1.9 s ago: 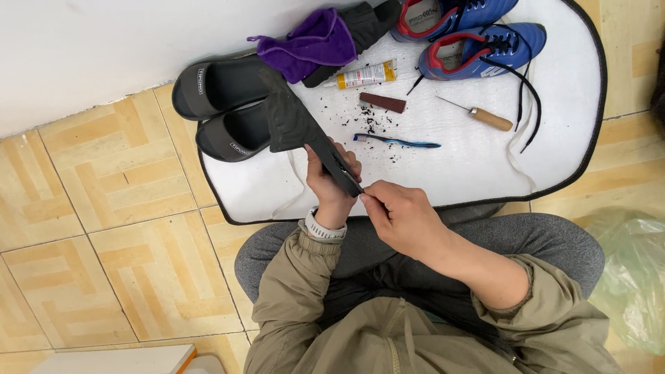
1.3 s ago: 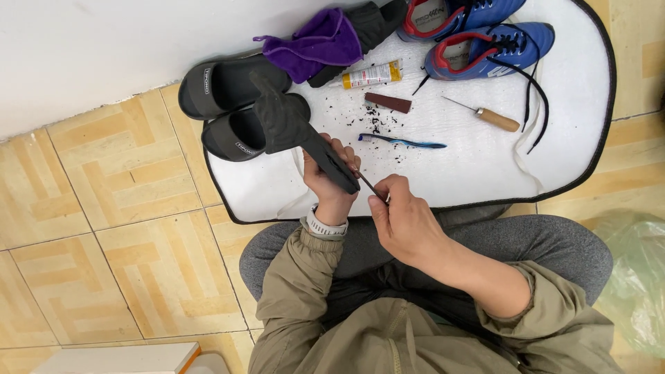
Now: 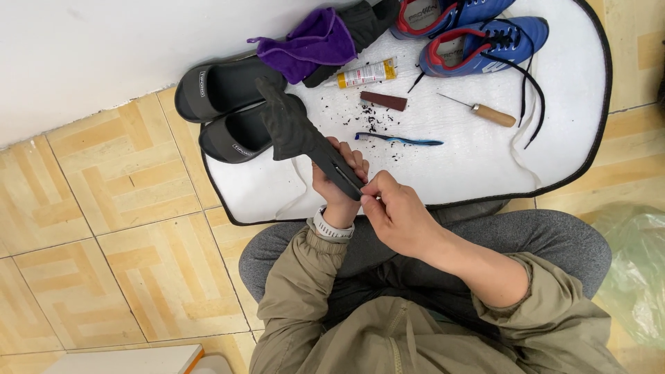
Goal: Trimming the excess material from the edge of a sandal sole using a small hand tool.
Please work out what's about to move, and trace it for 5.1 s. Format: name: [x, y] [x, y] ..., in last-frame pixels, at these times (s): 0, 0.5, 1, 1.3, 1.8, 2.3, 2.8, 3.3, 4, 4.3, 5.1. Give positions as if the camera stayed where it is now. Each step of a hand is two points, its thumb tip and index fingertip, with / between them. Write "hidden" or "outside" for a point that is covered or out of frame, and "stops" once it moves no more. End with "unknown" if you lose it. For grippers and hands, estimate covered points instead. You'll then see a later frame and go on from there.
black textured slide sandal: [302, 136] [302, 136] [291, 131] [303, 131] [307, 131] [295, 126] [311, 127] [309, 129] [301, 133] [280, 125] [289, 122]
wooden-handled trimming tool: [357, 188] [359, 188] [363, 200] [360, 183] [361, 185] [364, 197] [364, 182] [368, 181] [390, 212] [407, 206] [360, 186]
left hand: [317, 150]/[333, 147] [312, 150]/[333, 147] [300, 147]/[322, 141] [310, 148]/[333, 145] [312, 147]/[336, 146] [299, 144]/[325, 141] [313, 146]/[338, 152] [308, 145]/[329, 153] [298, 142]/[321, 141] [283, 134]/[309, 138] [294, 142]/[320, 145]
right hand: [368, 197]/[366, 194] [370, 198]/[369, 196] [369, 205]/[368, 203] [371, 192]/[370, 191] [370, 195]/[369, 193] [370, 203]/[369, 200] [371, 193]/[371, 191] [372, 188]/[373, 185] [378, 188]/[376, 196] [404, 189]/[394, 187] [366, 194]/[370, 195]

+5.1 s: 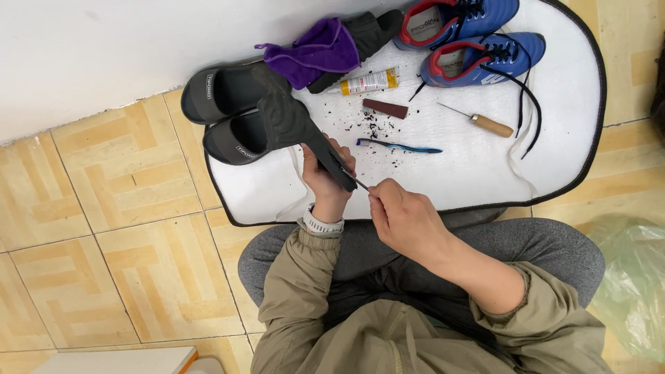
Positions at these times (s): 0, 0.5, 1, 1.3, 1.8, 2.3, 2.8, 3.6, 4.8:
black textured slide sandal: [296, 124] [306, 126] [303, 130] [306, 128] [310, 130] [303, 137] [315, 130] [298, 119] [299, 124]
wooden-handled trimming tool: [365, 187] [360, 186] [362, 190] [361, 178] [363, 182] [385, 214] [403, 208] [370, 187] [363, 189]
left hand: [300, 143]/[325, 147] [307, 144]/[336, 146] [305, 149]/[331, 150] [311, 147]/[336, 151] [315, 149]/[338, 153] [308, 153]/[328, 148] [301, 142]/[321, 143] [295, 137]/[324, 143] [299, 143]/[329, 149]
right hand: [371, 195]/[374, 196] [369, 195]/[368, 192] [369, 197]/[369, 193] [368, 187]/[369, 185] [371, 189]/[371, 188] [373, 190]/[371, 196] [389, 186]/[387, 194] [375, 195]/[377, 188] [370, 198]/[370, 195]

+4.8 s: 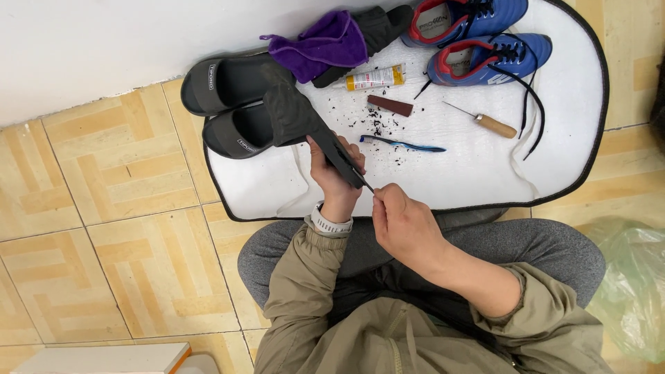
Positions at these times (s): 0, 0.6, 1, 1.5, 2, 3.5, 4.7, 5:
black textured slide sandal: [304, 119] [319, 119] [320, 117] [318, 118] [324, 121] [317, 116] [326, 117] [314, 125]
left hand: [304, 139]/[334, 146] [319, 137]/[344, 150] [321, 137]/[341, 148] [318, 138]/[340, 150] [324, 141]/[344, 153] [315, 133]/[337, 145] [326, 136]/[345, 151] [320, 142]/[343, 141]
right hand: [377, 197]/[378, 194] [382, 193]/[385, 189] [380, 185]/[382, 183] [382, 190]/[384, 187] [383, 184]/[384, 182] [381, 184]/[383, 183] [378, 184]/[381, 182] [372, 191]/[373, 186]

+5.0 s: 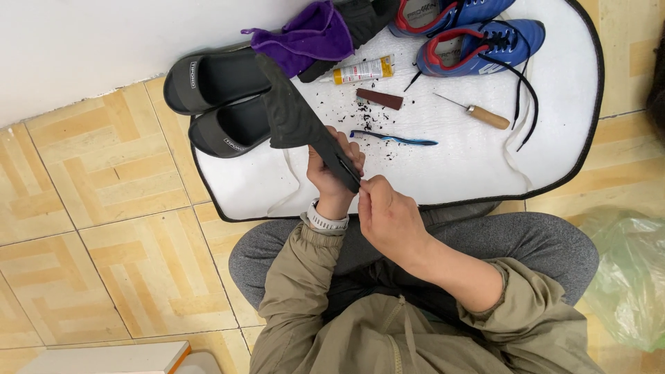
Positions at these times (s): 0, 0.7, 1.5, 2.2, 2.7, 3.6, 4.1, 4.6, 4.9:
black textured slide sandal: [301, 123] [288, 125] [295, 116] [287, 125] [300, 121] [307, 121] [313, 124] [303, 125] [304, 126]
wooden-handled trimming tool: [356, 181] [361, 190] [360, 170] [392, 179] [369, 188] [368, 195] [366, 192] [369, 201] [368, 202]
left hand: [308, 140]/[332, 138] [305, 139]/[320, 131] [306, 137]/[329, 131] [301, 137]/[318, 131] [305, 139]/[328, 138] [306, 140]/[334, 143] [312, 142]/[341, 143] [311, 140]/[332, 140] [318, 143]/[334, 140]
right hand: [361, 189]/[362, 183] [368, 198]/[369, 193] [367, 181]/[370, 188] [396, 180]/[386, 177] [376, 195]/[378, 193] [375, 203]/[377, 203] [369, 199]/[373, 194] [376, 210]/[376, 207] [375, 208]/[372, 206]

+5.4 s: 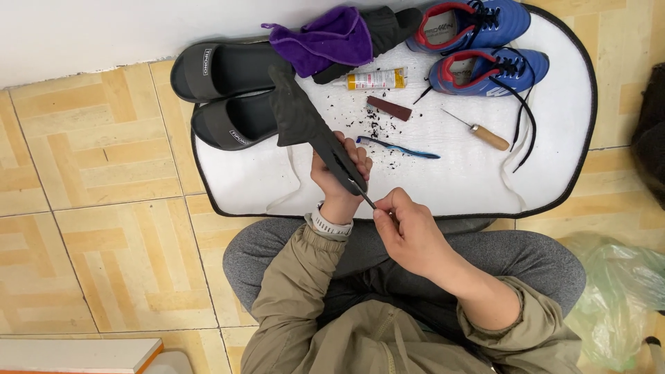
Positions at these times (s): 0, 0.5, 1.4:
black textured slide sandal: [310, 125] [321, 127] [323, 127]
wooden-handled trimming tool: [373, 206] [371, 197] [374, 191]
left hand: [321, 141]/[337, 140] [326, 145]/[347, 143] [329, 149]/[355, 145]

